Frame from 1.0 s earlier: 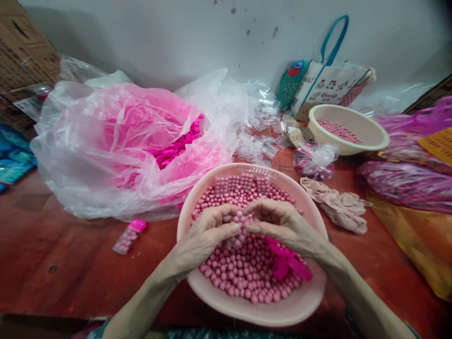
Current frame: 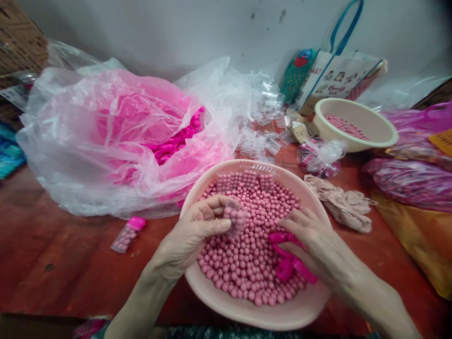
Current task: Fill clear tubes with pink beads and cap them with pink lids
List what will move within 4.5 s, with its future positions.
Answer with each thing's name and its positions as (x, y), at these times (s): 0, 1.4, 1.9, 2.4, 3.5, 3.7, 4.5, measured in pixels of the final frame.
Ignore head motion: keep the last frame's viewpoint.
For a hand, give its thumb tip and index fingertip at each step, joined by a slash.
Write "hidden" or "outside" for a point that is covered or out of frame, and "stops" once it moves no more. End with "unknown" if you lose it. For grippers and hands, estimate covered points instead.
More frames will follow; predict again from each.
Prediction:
clear bead tube: (234, 220) (233, 238) (234, 238) (235, 242) (230, 243) (234, 243) (229, 244)
pink flip lid: (280, 241) (245, 221) (249, 217) (243, 222) (239, 225) (242, 226) (238, 224)
left hand: (237, 222)/(239, 206) (238, 237)/(243, 218) (239, 237)/(242, 218) (237, 241)/(240, 218) (239, 242)/(241, 216) (238, 241)/(241, 214) (236, 234)/(236, 208)
right hand: (277, 236)/(274, 231) (248, 225)/(256, 223) (264, 228)/(252, 213) (270, 244)/(254, 224) (244, 246)/(243, 224) (226, 259)/(240, 218) (241, 249)/(248, 212)

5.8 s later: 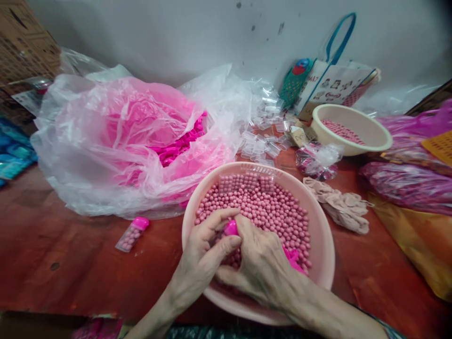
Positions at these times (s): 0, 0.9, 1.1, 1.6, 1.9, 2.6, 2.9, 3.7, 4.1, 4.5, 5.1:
clear bead tube: (230, 249) (148, 226) stops
clear bead tube: (266, 184) (266, 184) (266, 184) (267, 184) (265, 185) (241, 206) (245, 219) (241, 228) (240, 226) (238, 229) (241, 226)
pink flip lid: (232, 228) (155, 214) stops
pink flip lid: (292, 257) (286, 255) (289, 232) (267, 178) (273, 186) (273, 190) (265, 198) (250, 215) (247, 210) (243, 212) (245, 210)
left hand: (238, 234)/(238, 211) (149, 212)/(148, 203) (154, 204)/(154, 188) (217, 203)/(222, 198) (224, 205)/(229, 199) (251, 213)/(255, 204) (255, 229)/(260, 216) (254, 232)/(257, 207) (251, 219)/(253, 200) (249, 222)/(252, 207) (247, 219)/(247, 191)
right hand: (216, 259)/(227, 236) (301, 287)/(289, 250) (300, 234)/(285, 220) (274, 193)/(267, 180) (273, 189)/(274, 189) (263, 189)/(261, 195) (266, 188)/(266, 191) (266, 218)/(259, 224) (238, 240)/(252, 219) (236, 234)/(247, 229) (241, 232)/(244, 214)

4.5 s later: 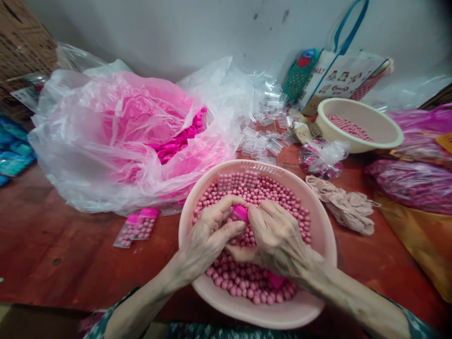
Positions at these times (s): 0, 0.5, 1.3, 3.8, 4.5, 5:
clear bead tube: (236, 230) (238, 227) (232, 216) (152, 225) stops
clear bead tube: (224, 184) (224, 184) (224, 184) (229, 191) (252, 232) (245, 224)
pink flip lid: (241, 213) (243, 210) (237, 198) (153, 211) stops
pink flip lid: (276, 280) (276, 280) (276, 280) (276, 280) (268, 222) (262, 213)
left hand: (247, 223)/(251, 208) (244, 220)/(245, 191) (240, 207)/(239, 188) (230, 191)/(233, 176) (252, 230)/(249, 224) (246, 222)/(246, 194)
right hand: (233, 235)/(245, 230) (239, 233)/(242, 214) (225, 228)/(231, 201) (279, 271)/(272, 255) (266, 230)/(260, 225) (267, 227)/(263, 209)

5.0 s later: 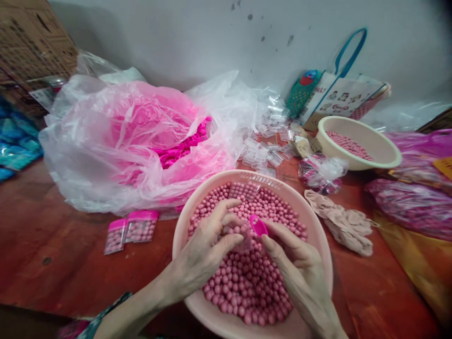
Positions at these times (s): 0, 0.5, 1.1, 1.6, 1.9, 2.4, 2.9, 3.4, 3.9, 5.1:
clear bead tube: (241, 236) (241, 241) (242, 241) (236, 239) (233, 244) (233, 247) (230, 245) (226, 242) (229, 246) (228, 246)
pink flip lid: (258, 226) (250, 230) (258, 223) (247, 230) (244, 232) (243, 234) (238, 232) (235, 228) (238, 229) (234, 227)
left hand: (242, 234)/(244, 205) (235, 251)/(239, 208) (251, 259)/(245, 211) (245, 244)/(245, 242) (245, 249)/(245, 251) (244, 248)/(239, 255) (240, 244)/(240, 249) (237, 234)/(237, 242) (239, 235)/(248, 217) (232, 238)/(238, 210)
right hand: (263, 240)/(259, 223) (262, 243)/(253, 232) (255, 232)/(257, 228) (263, 241)/(251, 231) (259, 249)/(247, 237) (262, 246)/(247, 239) (253, 244)/(242, 236) (251, 246)/(239, 230) (227, 255)/(235, 231) (216, 258)/(232, 223)

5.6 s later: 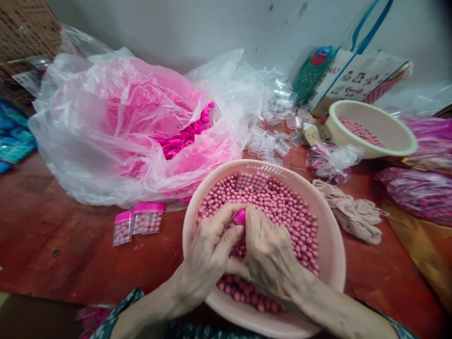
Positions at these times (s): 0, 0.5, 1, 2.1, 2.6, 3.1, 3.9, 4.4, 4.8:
clear bead tube: (237, 238) (144, 220) (141, 217) (135, 218) stops
clear bead tube: (259, 182) (259, 182) (261, 182) (229, 220) (224, 210) (227, 209) (227, 213) (239, 223) (241, 233)
pink flip lid: (240, 218) (147, 202) (143, 202) stops
pink flip lid: hidden hidden hidden hidden hidden hidden (261, 155) (270, 207) (250, 216)
bunch of pink lids: hidden hidden hidden hidden hidden hidden (285, 181) (295, 225) (270, 210)
left hand: (242, 222)/(251, 203) (154, 212)/(138, 192) (141, 206)/(141, 195) (237, 226)/(241, 223) (234, 224)/(240, 218) (235, 219)/(238, 216) (235, 215)/(233, 209) (244, 224)/(242, 217) (247, 233)/(248, 222)
right hand: (229, 239)/(239, 229) (275, 204)/(277, 190) (270, 186)/(265, 182) (215, 134)/(214, 142) unknown

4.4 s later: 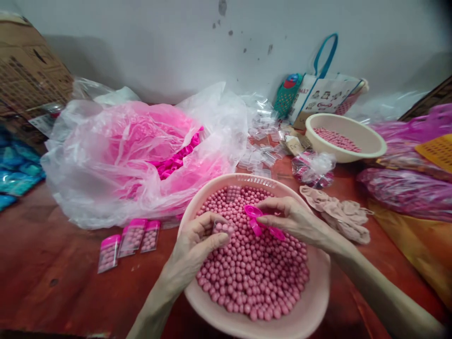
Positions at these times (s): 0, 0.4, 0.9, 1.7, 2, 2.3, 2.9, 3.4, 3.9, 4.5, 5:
clear bead tube: (222, 231) (224, 239) (225, 238) (221, 245) (221, 245) (222, 245) (222, 251) (221, 245) (220, 246) (218, 241) (160, 230)
pink flip lid: (254, 215) (235, 224) (242, 217) (227, 232) (227, 231) (229, 232) (225, 233) (226, 227) (224, 228) (223, 222) (162, 215)
bunch of pink lids: (273, 229) (247, 217) stops
left hand: (230, 233)/(229, 226) (233, 241)/(234, 230) (232, 242)/(232, 231) (229, 242)/(234, 230) (227, 243)/(232, 233) (228, 242)/(232, 232) (226, 240)/(229, 224) (225, 235)/(224, 213) (224, 240)/(225, 216) (222, 229)/(220, 210) (165, 220)/(152, 207)
right hand: (258, 220)/(253, 221) (243, 236)/(236, 234) (247, 209)/(249, 209) (236, 234)/(231, 242) (252, 246)/(230, 228) (261, 255)/(235, 230) (218, 259)/(234, 251) (240, 232)/(240, 215) (208, 270)/(223, 230) (209, 256)/(218, 223) (260, 204)/(264, 207)

